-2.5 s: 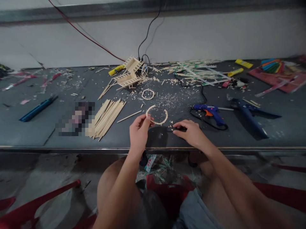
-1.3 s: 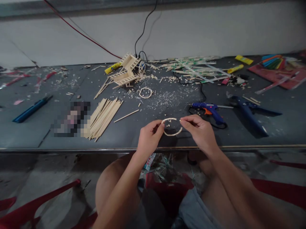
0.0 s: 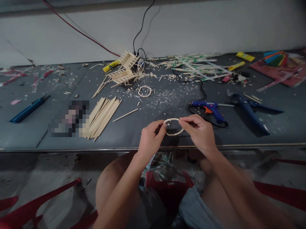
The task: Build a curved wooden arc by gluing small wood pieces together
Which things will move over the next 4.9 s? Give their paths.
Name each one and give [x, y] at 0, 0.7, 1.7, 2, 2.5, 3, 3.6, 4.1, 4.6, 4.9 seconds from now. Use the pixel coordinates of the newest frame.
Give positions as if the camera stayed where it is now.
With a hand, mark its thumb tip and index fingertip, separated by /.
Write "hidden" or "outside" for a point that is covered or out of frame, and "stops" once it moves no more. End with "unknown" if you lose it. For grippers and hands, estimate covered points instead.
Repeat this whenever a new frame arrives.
curved wooden arc: [173, 127] [170, 120] [173, 127] [173, 128] [174, 128] [174, 128] [174, 128] [167, 124] [175, 116] [172, 117]
left hand: [166, 126]/[168, 124] [163, 119]/[161, 116] [168, 124]/[171, 122] [168, 125]/[171, 123] [170, 125]/[172, 122] [170, 124]/[171, 122] [170, 124]/[172, 122] [161, 117]/[159, 114] [159, 116]/[158, 111] [167, 119]/[167, 116]
right hand: [180, 122]/[179, 120] [177, 125]/[176, 125] [178, 123]/[177, 119] [177, 124]/[176, 121] [177, 124]/[176, 123] [177, 123]/[176, 122] [177, 124]/[176, 123] [174, 128]/[175, 120] [184, 118]/[184, 116] [185, 118]/[184, 115]

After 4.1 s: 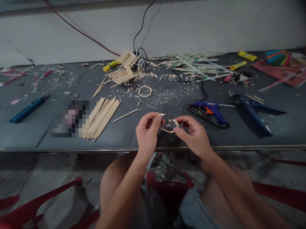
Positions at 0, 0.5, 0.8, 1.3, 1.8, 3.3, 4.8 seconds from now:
curved wooden arc: [168, 125] [176, 117] [172, 118] [164, 119] [168, 116] [175, 120] [176, 121]
blue hot glue gun: [209, 108] [209, 108] [209, 108] [208, 108] [208, 111] [210, 116] [208, 118]
left hand: [161, 118]/[159, 115] [159, 116]/[158, 111] [168, 120]/[168, 117] [160, 119]/[159, 116] [163, 118]/[163, 115] [170, 121]/[172, 121] [172, 122]/[173, 123]
right hand: [175, 128]/[175, 121] [185, 119]/[185, 117] [185, 119]/[185, 115] [215, 114]/[218, 111] [214, 114]/[215, 117] [199, 121]/[200, 126] [195, 124]/[201, 131]

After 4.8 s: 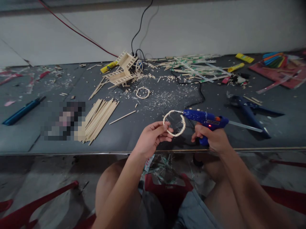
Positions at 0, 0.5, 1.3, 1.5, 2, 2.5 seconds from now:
curved wooden arc: [174, 124] [167, 121] [152, 119] [153, 119] [156, 121] [168, 129]
blue hot glue gun: [206, 121] [208, 117] [206, 112] stops
small wood piece: hidden hidden hidden hidden [167, 127] [180, 123]
left hand: [170, 125]/[171, 125] [162, 123]/[164, 123] [148, 122]/[150, 121] [148, 122]/[151, 120] [151, 123]/[153, 122] [163, 129]/[164, 127]
right hand: [193, 127]/[200, 133] [199, 123]/[198, 126] [194, 120]/[193, 117] [171, 131]/[168, 127] [171, 128]/[168, 128] [181, 124]/[180, 121]

